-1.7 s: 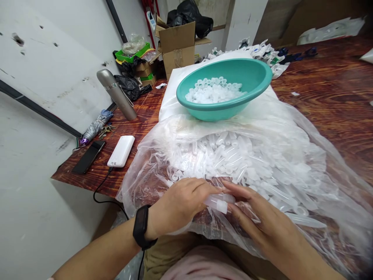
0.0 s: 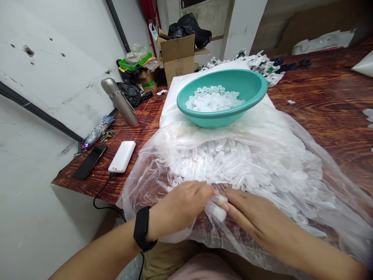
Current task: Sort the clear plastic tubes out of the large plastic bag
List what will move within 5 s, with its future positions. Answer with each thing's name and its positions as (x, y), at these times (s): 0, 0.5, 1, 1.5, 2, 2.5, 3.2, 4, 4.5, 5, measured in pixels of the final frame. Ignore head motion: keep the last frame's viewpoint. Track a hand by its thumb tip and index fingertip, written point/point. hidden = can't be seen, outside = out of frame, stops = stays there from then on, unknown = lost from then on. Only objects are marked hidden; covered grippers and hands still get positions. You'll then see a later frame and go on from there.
bunch of clear capped plastic tubes: (215, 208) (212, 193) (209, 180) (214, 208) (218, 225) (216, 225) (200, 209) (183, 191) (186, 199) (186, 196)
left hand: (203, 196)/(212, 194) (198, 152)/(202, 156) (213, 183)/(218, 177) (206, 199)/(220, 192) (211, 209)/(222, 203) (209, 208)/(216, 206) (195, 165)/(197, 160) (207, 187)/(199, 181) (213, 193)/(203, 189) (211, 191)/(204, 187)
right hand: (221, 201)/(219, 206) (224, 184)/(215, 180) (235, 183)/(226, 171) (233, 203)/(219, 187) (235, 214)/(227, 211) (226, 215)/(223, 214) (217, 189)/(210, 184) (223, 200)/(219, 188) (225, 202)/(218, 217) (223, 201)/(218, 208)

